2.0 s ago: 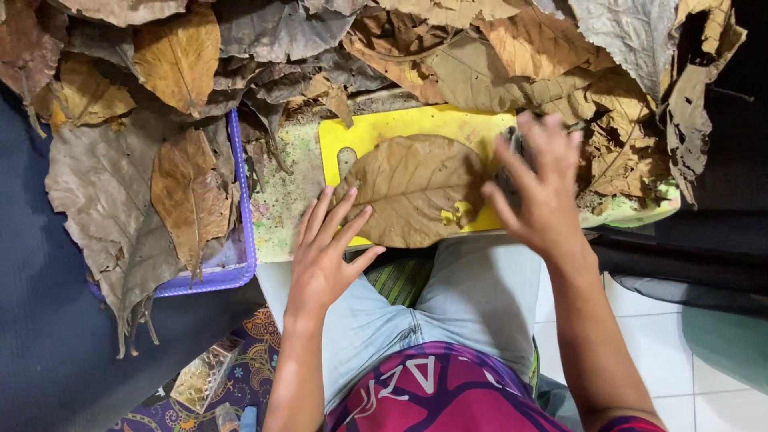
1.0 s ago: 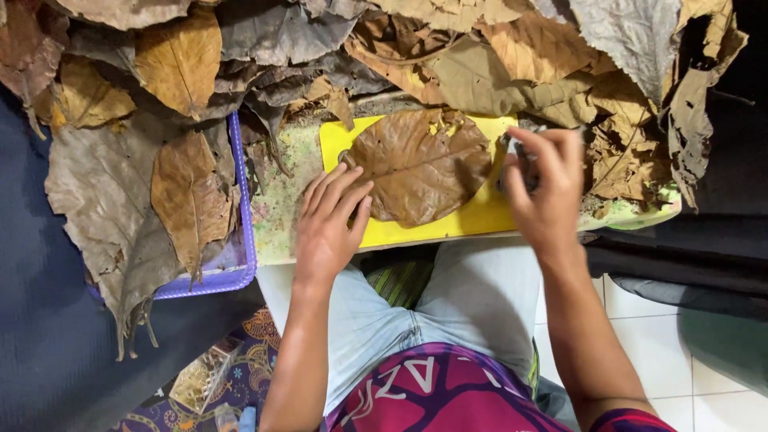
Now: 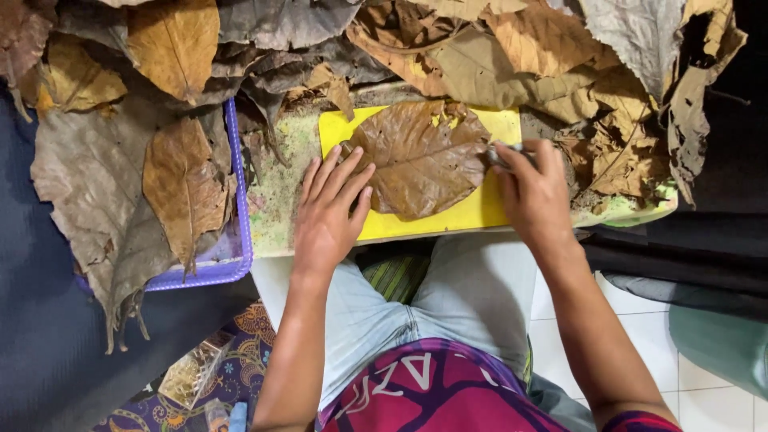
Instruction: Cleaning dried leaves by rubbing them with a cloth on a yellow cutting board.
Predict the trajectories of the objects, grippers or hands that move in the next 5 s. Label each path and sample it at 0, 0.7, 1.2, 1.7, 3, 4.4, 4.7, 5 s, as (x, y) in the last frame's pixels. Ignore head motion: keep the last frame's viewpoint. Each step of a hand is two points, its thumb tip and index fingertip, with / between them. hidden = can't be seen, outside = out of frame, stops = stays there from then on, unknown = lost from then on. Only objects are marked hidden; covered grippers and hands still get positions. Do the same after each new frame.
small grey cloth: (506, 157) (457, 158) (429, 163) (455, 165) (435, 180) (369, 183) (398, 206) (361, 185)
left hand: (371, 185)/(373, 166) (371, 184)/(373, 164) (368, 184)/(375, 164) (373, 184)/(374, 162) (378, 185)/(379, 161) (361, 189)/(363, 144) (347, 189)/(360, 147) (345, 189)/(357, 146)
right hand: (496, 164)/(497, 146) (441, 178)/(450, 156) (422, 179)/(420, 168) (454, 175)/(454, 163) (433, 192)/(434, 181) (372, 188)/(375, 182) (402, 219)/(405, 213) (368, 192)/(368, 182)

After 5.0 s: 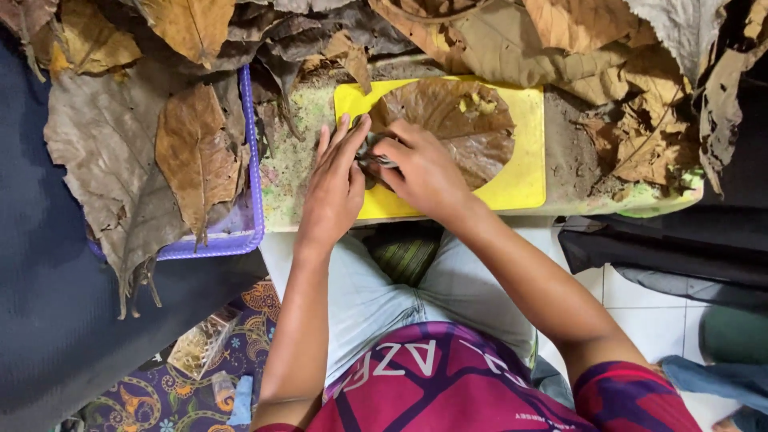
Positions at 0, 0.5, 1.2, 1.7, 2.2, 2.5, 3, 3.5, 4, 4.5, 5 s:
golden-brown oval leaf with holes: (439, 134) (437, 130) (430, 136) (426, 135) (430, 133) (424, 145) (425, 147) (425, 152) (434, 144) (435, 145) (423, 158)
small grey cloth: (373, 157) (385, 153) (506, 119) (486, 117) (408, 139) (442, 95) (426, 95) (407, 96) (372, 129) (366, 125) (403, 99)
left hand: (354, 163)/(369, 117) (373, 157)/(381, 129) (383, 159)/(382, 133) (381, 160)/(389, 133) (383, 163)/(389, 140) (383, 162)/(392, 139) (384, 163)/(385, 141) (386, 165)/(378, 143) (373, 160)/(371, 145) (355, 158)/(362, 155) (356, 163)/(367, 159)
right hand: (378, 167)/(378, 157) (391, 165)/(394, 156) (497, 125)/(504, 117) (479, 123)/(483, 112) (405, 159)/(407, 151) (439, 101)/(443, 95) (426, 107)/(432, 102) (409, 112)/(413, 107) (399, 113)/(397, 112) (386, 134)/(377, 129) (404, 108)/(409, 105)

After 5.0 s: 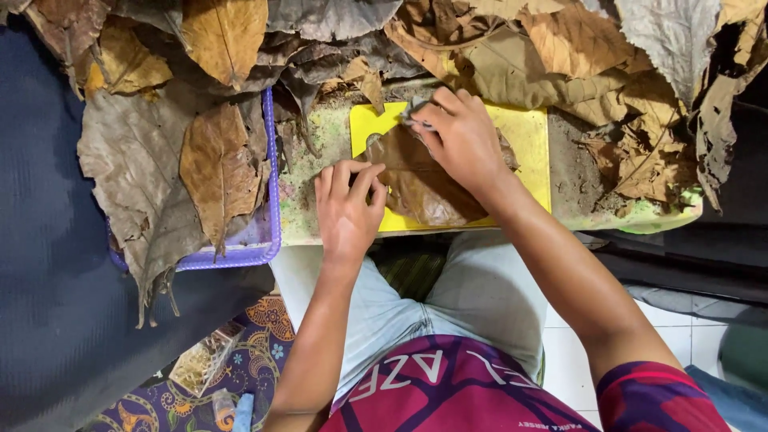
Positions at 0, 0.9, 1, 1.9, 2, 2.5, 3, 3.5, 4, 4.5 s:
golden-brown oval leaf with holes: (434, 172) (449, 156) (447, 161) (437, 160) (436, 160) (438, 165) (427, 155) (319, 116) (193, 128) (200, 158)
small grey cloth: (415, 118) (365, 147) (371, 146) (494, 153) (503, 153) (528, 138) (528, 144) (523, 147) (519, 152) (526, 161)
left hand: (371, 176)/(382, 172) (369, 175)/(356, 145) (369, 178)/(357, 149) (367, 168)/(374, 162) (367, 166)/(373, 162) (386, 184)/(376, 164) (384, 193)/(383, 154) (300, 196)/(310, 154) (243, 185)/(207, 147) (237, 144)/(204, 114)
right hand: (416, 127)/(421, 124) (375, 164)/(375, 158) (390, 159)/(383, 153) (489, 171)/(488, 164) (500, 167)/(500, 159) (515, 140)/(520, 135) (522, 137)/(520, 128) (518, 137)/(515, 129) (514, 140)/(512, 133) (518, 139)/(535, 109)

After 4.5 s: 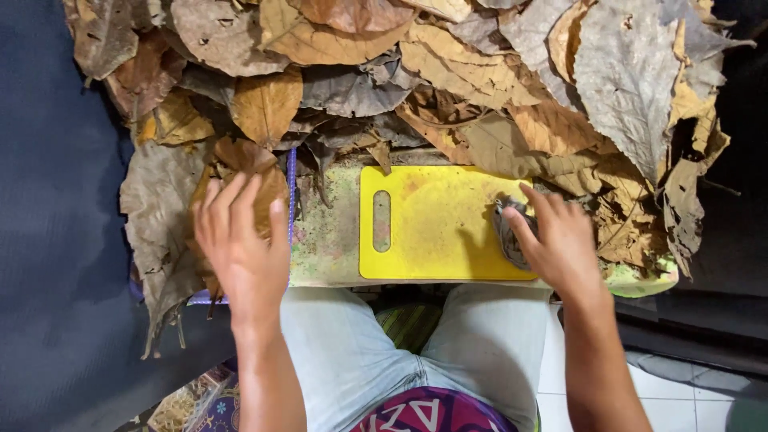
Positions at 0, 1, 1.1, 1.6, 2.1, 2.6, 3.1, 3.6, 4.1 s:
small grey cloth: (512, 228) (521, 240) (521, 240) (521, 240) (521, 240) (524, 210) (517, 215) (506, 200) (467, 199)
dark reddish-brown leaf: (352, 12) outside outside outside (369, 131) (416, 209) (430, 221) (438, 232) (438, 234)
left hand: (278, 201)/(257, 178) (364, 19)/outside (358, 18)/outside (325, 64)/(329, 39) (381, 193)/(394, 180) (438, 263)/(441, 250) (453, 260)/(447, 231) (440, 259)/(443, 232) (441, 258)/(445, 232)
right hand: (508, 210)/(523, 187) (403, 56)/outside (403, 55)/outside (403, 55)/outside (494, 100)/(458, 18) (514, 229)/(526, 198) (516, 224)/(520, 200) (494, 214)/(497, 207) (458, 213)/(463, 205)

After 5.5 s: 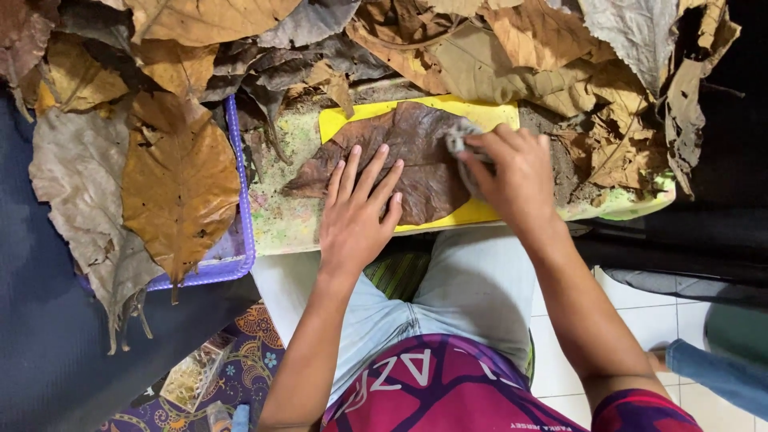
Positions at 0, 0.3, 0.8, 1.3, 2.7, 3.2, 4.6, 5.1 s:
small grey cloth: (468, 146) (485, 159) (443, 173) (426, 166) (446, 189) (409, 189) (361, 186) (371, 182)
dark reddish-brown leaf: (394, 164) (393, 162) (402, 163) (401, 155) (412, 157) (414, 149) (428, 153) (428, 153)
left hand: (398, 192)/(402, 162) (397, 192)/(400, 160) (400, 193)/(397, 159) (400, 191)/(390, 161) (375, 202)/(370, 174) (376, 200)/(373, 172) (333, 193)/(345, 172) (329, 191)/(338, 170)
right hand: (464, 161)/(468, 145) (484, 174)/(488, 158) (446, 191)/(444, 177) (430, 184)/(426, 169) (451, 199)/(452, 189) (416, 205)/(417, 193) (374, 196)/(370, 189) (379, 192)/(376, 181)

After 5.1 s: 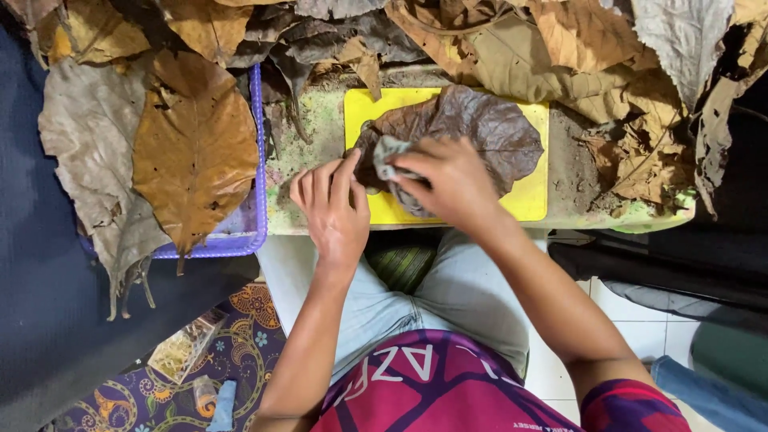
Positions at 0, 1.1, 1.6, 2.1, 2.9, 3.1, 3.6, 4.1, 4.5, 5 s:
small grey cloth: (397, 166) (443, 158) (446, 165) (429, 137) (436, 160) (419, 181) (406, 173) (436, 168) (432, 177) (431, 180)
dark reddish-brown leaf: (454, 142) (461, 154) (469, 156) (469, 151) (469, 150) (463, 166) stops
left hand: (345, 171)/(358, 150) (346, 168)/(357, 154) (383, 182)/(387, 176) (380, 178)/(384, 172) (387, 185)/(389, 172) (398, 193)/(394, 180) (388, 186)/(392, 180) (386, 183)/(393, 173) stops
right hand: (396, 177)/(395, 166) (444, 175)/(448, 164) (446, 173)/(449, 162) (427, 129)/(427, 127) (434, 164)/(438, 154) (420, 183)/(421, 173) (407, 180)/(409, 166) (437, 170)/(438, 156) (432, 178)/(436, 170) (431, 183)/(431, 177)

